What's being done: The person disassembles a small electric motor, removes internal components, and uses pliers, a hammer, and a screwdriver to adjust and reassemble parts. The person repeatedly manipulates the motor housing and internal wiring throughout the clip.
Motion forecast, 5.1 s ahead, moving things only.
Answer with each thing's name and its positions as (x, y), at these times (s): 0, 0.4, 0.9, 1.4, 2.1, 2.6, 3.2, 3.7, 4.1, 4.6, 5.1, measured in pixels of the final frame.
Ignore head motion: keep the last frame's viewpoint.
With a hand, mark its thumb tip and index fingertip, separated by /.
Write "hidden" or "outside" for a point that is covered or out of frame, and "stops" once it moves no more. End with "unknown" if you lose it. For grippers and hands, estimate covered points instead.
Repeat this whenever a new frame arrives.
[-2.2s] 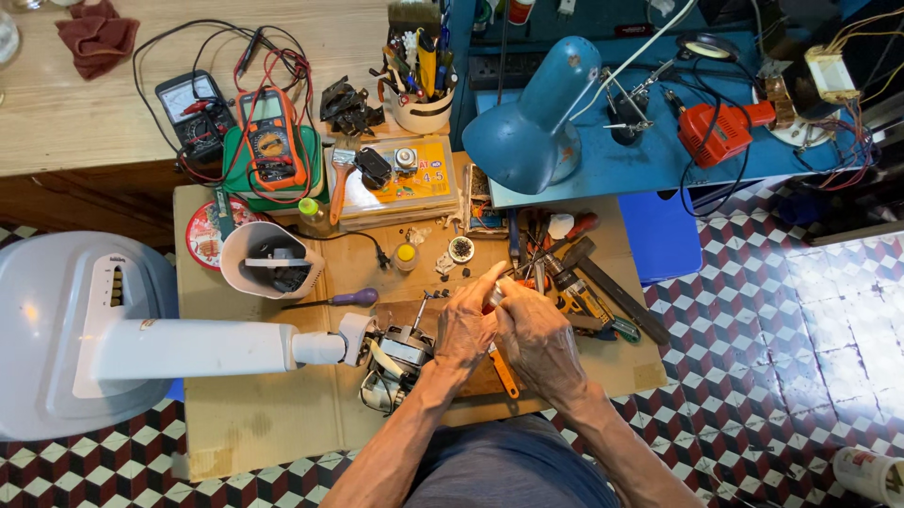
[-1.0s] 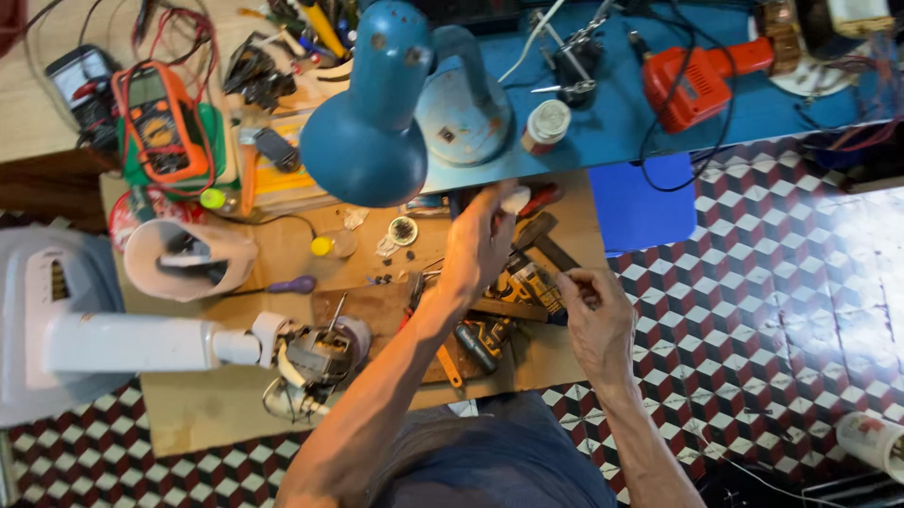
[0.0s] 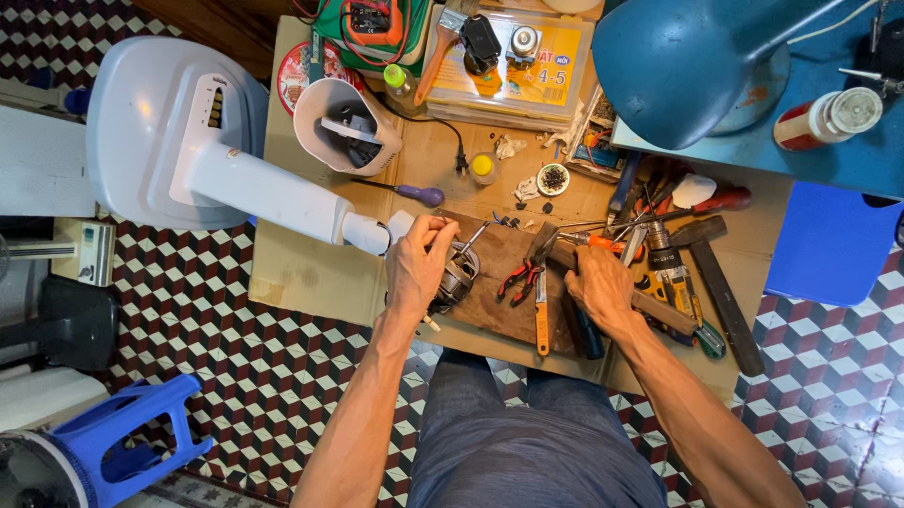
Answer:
small hammer with wooden handle: (586, 271) (584, 258) (514, 263) (495, 267) (495, 270) (490, 270) (483, 267) (495, 272) (528, 296) (521, 294) (518, 292)
left hand: (452, 225)/(445, 226) (466, 214)/(457, 216) (481, 216)/(475, 228) (488, 229)/(474, 240) (486, 232)/(479, 242) (490, 236)/(478, 242) (487, 236)/(477, 242) (485, 233)/(473, 243) (456, 224)/(468, 213) (467, 231)/(471, 222) (463, 227)/(464, 226)
right hand: (573, 274)/(582, 262) (573, 272)/(587, 253) (509, 282)/(520, 263) (487, 287)/(499, 266) (487, 288)/(497, 267) (486, 290)/(495, 267) (480, 286)/(490, 263) (489, 294)/(499, 276) (517, 310)/(527, 300) (515, 312)/(524, 297) (511, 309)/(520, 296)

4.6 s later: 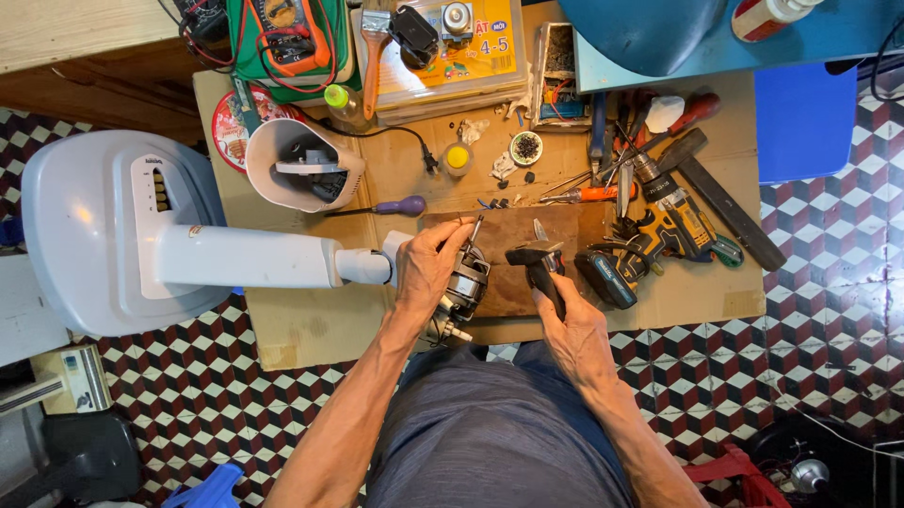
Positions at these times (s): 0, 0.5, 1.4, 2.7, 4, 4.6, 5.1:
small hammer with wooden handle: (541, 275) (537, 275) (535, 270) (532, 263) (519, 238) (543, 242) (539, 244)
right hand: (540, 295)/(543, 276) (536, 294)/(539, 277) (533, 289)/(536, 272) (531, 282)/(534, 267) (522, 264)/(530, 241) (539, 263)/(542, 243) (536, 265)/(540, 242)

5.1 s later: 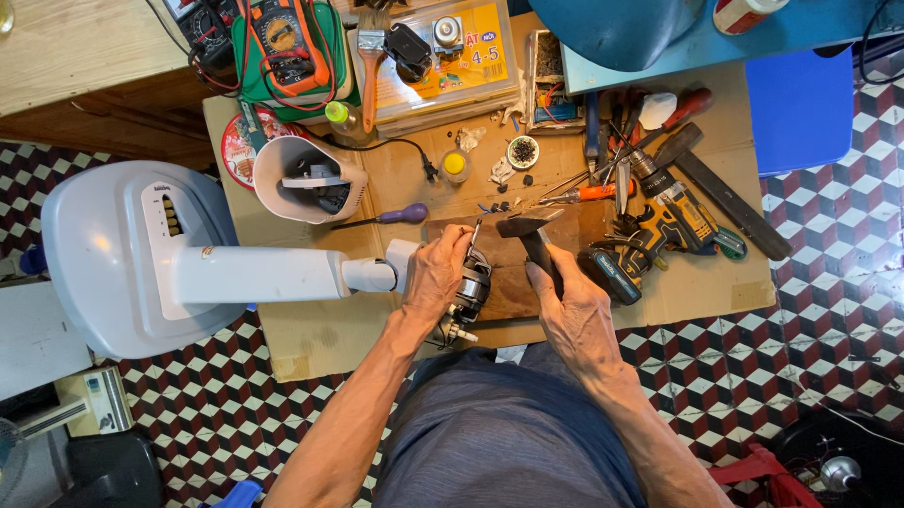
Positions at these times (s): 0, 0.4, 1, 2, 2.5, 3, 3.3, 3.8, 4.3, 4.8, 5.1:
small hammer with wooden handle: (537, 248) (531, 247) (505, 251) (536, 245) (530, 245) (507, 250) (538, 245) (540, 239) (538, 246) (532, 251) (507, 260)
right hand: (534, 269)/(538, 247) (531, 269)/(536, 247) (510, 271)/(519, 246) (535, 266)/(539, 248) (529, 267)/(533, 247) (511, 271)/(516, 248) (526, 273)/(532, 250) (538, 259)/(544, 235) (534, 269)/(539, 248) (531, 273)/(535, 256) (509, 281)/(516, 252)

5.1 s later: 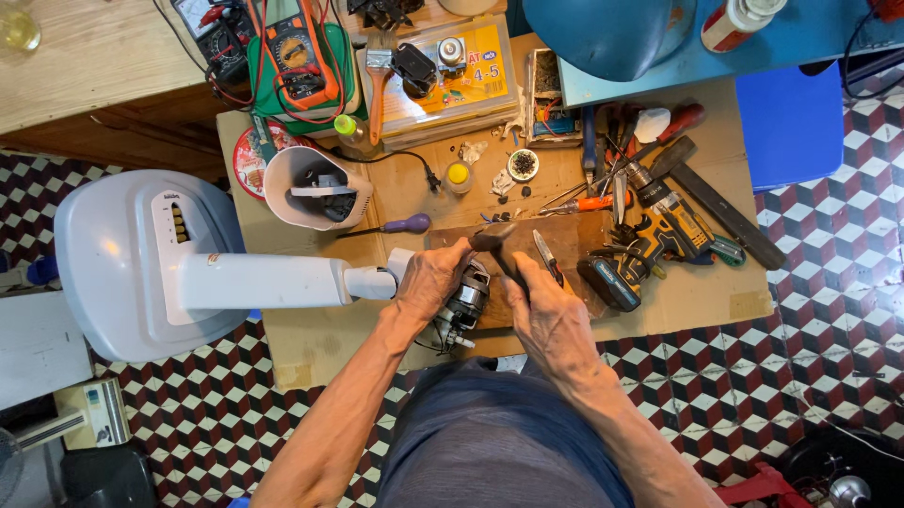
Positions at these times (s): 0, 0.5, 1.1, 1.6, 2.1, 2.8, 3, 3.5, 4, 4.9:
small hammer with wooden handle: (506, 261) (491, 252) (540, 248) (470, 269) (434, 277) (501, 272) (504, 285) (537, 308) (558, 309) (526, 361)
electric fan motor: (465, 299) (464, 297) (463, 294) (462, 297) (460, 299) (452, 291) (452, 296) (463, 292) (458, 286) (460, 351)
left hand: (468, 254)/(471, 245) (469, 253)/(472, 243) (467, 253)/(470, 242) (484, 241)/(476, 244) (484, 245)/(476, 247) (447, 291)/(426, 246) (483, 334)/(424, 268) (485, 329)/(447, 254) (471, 317)/(440, 259) (476, 383)/(449, 331)
right hand: (508, 281)/(515, 253) (507, 269)/(515, 256) (543, 268)/(547, 252) (506, 284)/(511, 263) (496, 287)/(505, 266) (540, 286)/(547, 269) (538, 291)/(543, 275) (539, 297)/(542, 281) (547, 298)/(549, 281) (539, 335)/(541, 317)

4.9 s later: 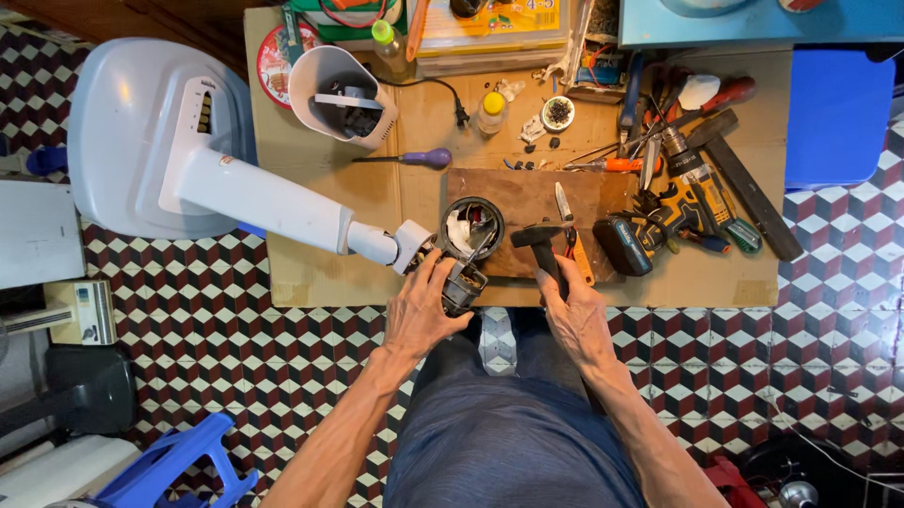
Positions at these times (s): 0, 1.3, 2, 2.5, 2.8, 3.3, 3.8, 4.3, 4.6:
small hammer with wooden handle: (545, 255) (438, 298) (445, 299) (523, 265) (562, 226) (584, 238) stops
electric fan motor: (458, 284) (456, 283) (459, 284) (459, 286) (459, 286) (454, 283) (442, 278) stops
white fan stand with base: (195, 169) (180, 181) (180, 185) (182, 177) (189, 174) (206, 171) (210, 176) (210, 175) (174, 183)
left hand: (468, 318)/(450, 261) (468, 314)/(454, 258) (471, 312)/(454, 258) (470, 314)/(454, 257) (466, 315)/(448, 259) (462, 313)/(441, 254) (452, 313)/(429, 246) stops
right hand: (542, 275)/(547, 260) (494, 288)/(501, 259) (498, 288)/(503, 272) (546, 261)/(560, 238) (568, 229)/(580, 207) (549, 232)/(555, 217) (469, 253)/(466, 241) (490, 252)/(491, 246) (550, 222)/(552, 218)

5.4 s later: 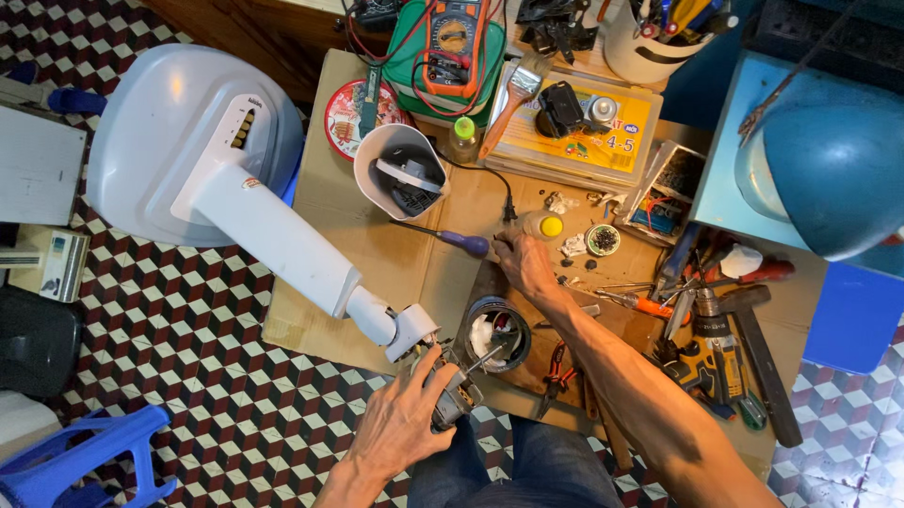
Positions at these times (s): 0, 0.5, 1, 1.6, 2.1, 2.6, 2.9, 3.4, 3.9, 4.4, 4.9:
electric fan motor: (451, 397) (456, 383) (457, 385) (464, 374) (461, 381) (461, 377) (459, 386) (463, 381) (470, 375) (470, 373) (468, 362)
white fan stand with base: (219, 181) (195, 187) (187, 183) (195, 217) (191, 220) (185, 230) (184, 223) (190, 220) (209, 220) (216, 206) (215, 239)
thin metal rod: hidden hidden (479, 197) (483, 367) (499, 347) (516, 327) (525, 315) (559, 294) (544, 287) (526, 238) (497, 252)
left hand: (447, 433)/(447, 366) (453, 421)/(451, 354) (454, 420)/(456, 353) (469, 410)/(464, 343) (462, 416)/(459, 350) (464, 417)/(456, 352) (454, 425)/(456, 358) (461, 418)/(459, 349) (468, 410)/(463, 338) (469, 407)/(462, 338) (475, 396)/(461, 327)
right hand: (495, 243)/(496, 242) (478, 216)/(482, 219) (481, 199)/(480, 205) (495, 370)/(493, 341) (492, 359)/(496, 353) (468, 351)/(489, 355) (542, 298)/(545, 313) (598, 290)/(585, 295) (552, 298)/(548, 292) (535, 256)/(532, 247) (525, 352)/(498, 340)

